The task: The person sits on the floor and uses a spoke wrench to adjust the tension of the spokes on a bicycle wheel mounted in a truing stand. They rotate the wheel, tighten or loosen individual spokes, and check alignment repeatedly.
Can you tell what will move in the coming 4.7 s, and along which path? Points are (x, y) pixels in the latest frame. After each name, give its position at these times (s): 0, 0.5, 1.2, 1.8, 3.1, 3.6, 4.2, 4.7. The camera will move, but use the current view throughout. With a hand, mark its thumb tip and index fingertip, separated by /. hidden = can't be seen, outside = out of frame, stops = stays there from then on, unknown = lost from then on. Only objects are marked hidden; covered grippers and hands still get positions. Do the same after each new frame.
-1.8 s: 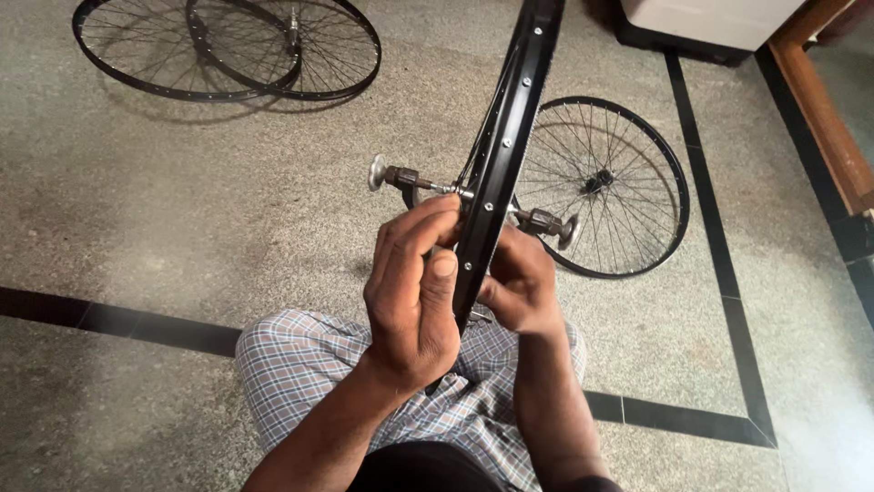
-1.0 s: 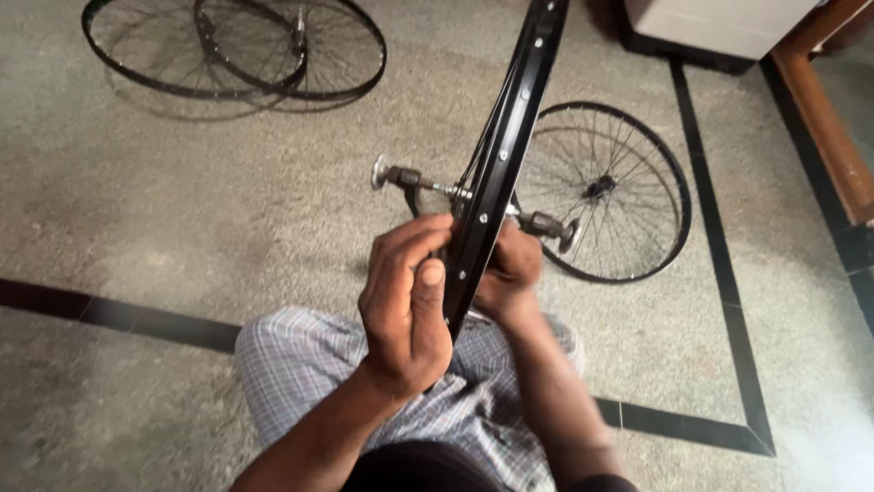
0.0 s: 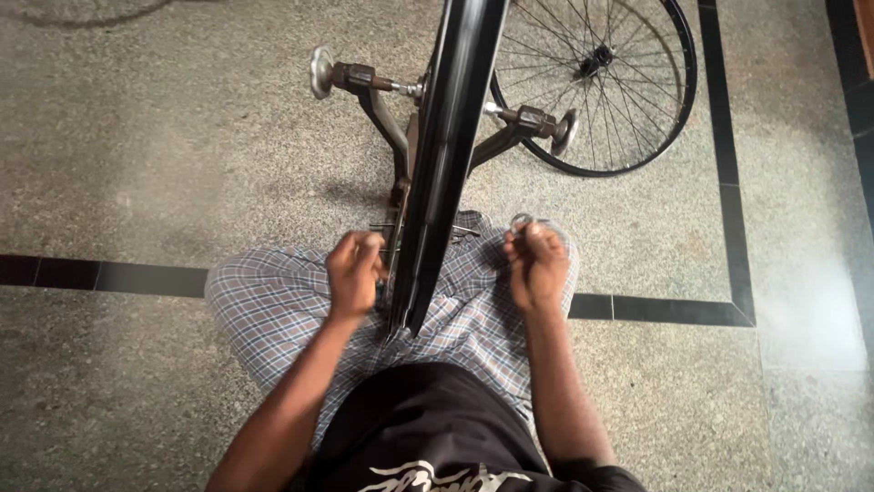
black bicycle wheel: (448, 130) (435, 133) (435, 133) (435, 133) (433, 136) (425, 136) (423, 138) (415, 130)
small metal ring spoke wrench: (523, 224) (480, 243) (473, 251) (466, 264) (427, 294) (422, 291) (429, 320) (463, 281)
left hand: (378, 244)/(386, 241) (398, 231)/(396, 231) (400, 232)/(395, 234) (403, 232)/(397, 238) (402, 234)/(397, 235) (400, 234)/(393, 238) (399, 237)/(393, 233) (387, 236)/(383, 230)
right hand: (533, 226)/(526, 228) (484, 245)/(484, 247) (483, 246)/(481, 247) (470, 260)/(468, 248) (410, 316)/(416, 293) (410, 306)/(412, 292) (393, 341)/(408, 329) (467, 290)/(470, 276)

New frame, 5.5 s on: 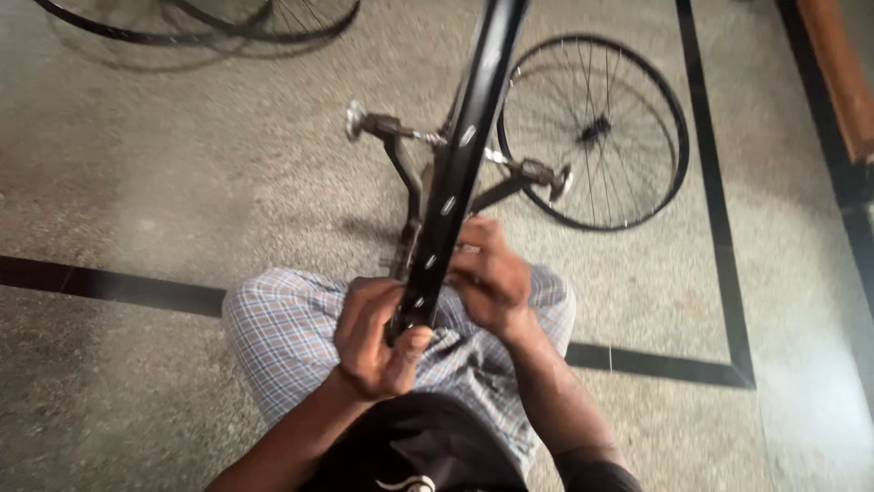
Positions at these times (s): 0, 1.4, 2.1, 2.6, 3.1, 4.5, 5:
black bicycle wheel: (463, 150) (483, 139) (472, 140) (485, 138) (480, 136) (479, 148) (481, 148)
left hand: (413, 330)/(407, 289) (430, 285)/(421, 248) (408, 260)/(425, 228) (421, 258)/(422, 224) (420, 257)/(420, 225) (418, 266)/(426, 242) (420, 274)/(417, 249)
right hand: (440, 272)/(445, 258) (422, 192)/(451, 173) (466, 214)/(472, 202) (448, 225)/(460, 188) (463, 243)/(463, 233) (460, 241)/(447, 205) (443, 261)/(467, 257)

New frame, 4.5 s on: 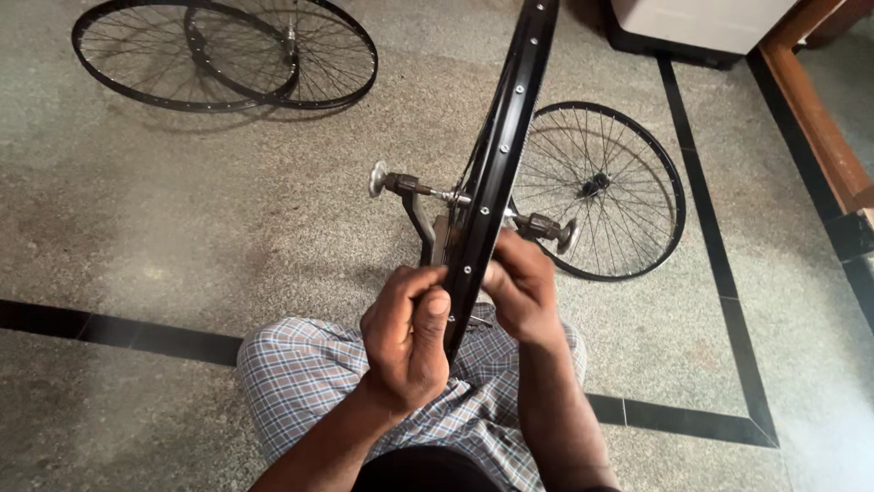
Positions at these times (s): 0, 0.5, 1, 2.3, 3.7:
black bicycle wheel: (492, 191) (493, 191) (485, 192) (486, 197) (464, 233)
left hand: (441, 291)/(447, 271) (443, 299)/(440, 277) (444, 324)/(435, 300) (461, 293)/(446, 252) (429, 319)/(424, 319)
right hand: (477, 273)/(464, 240) (462, 290)/(483, 287) (442, 250)/(439, 230) (441, 286)/(469, 282) (485, 314)/(485, 316)

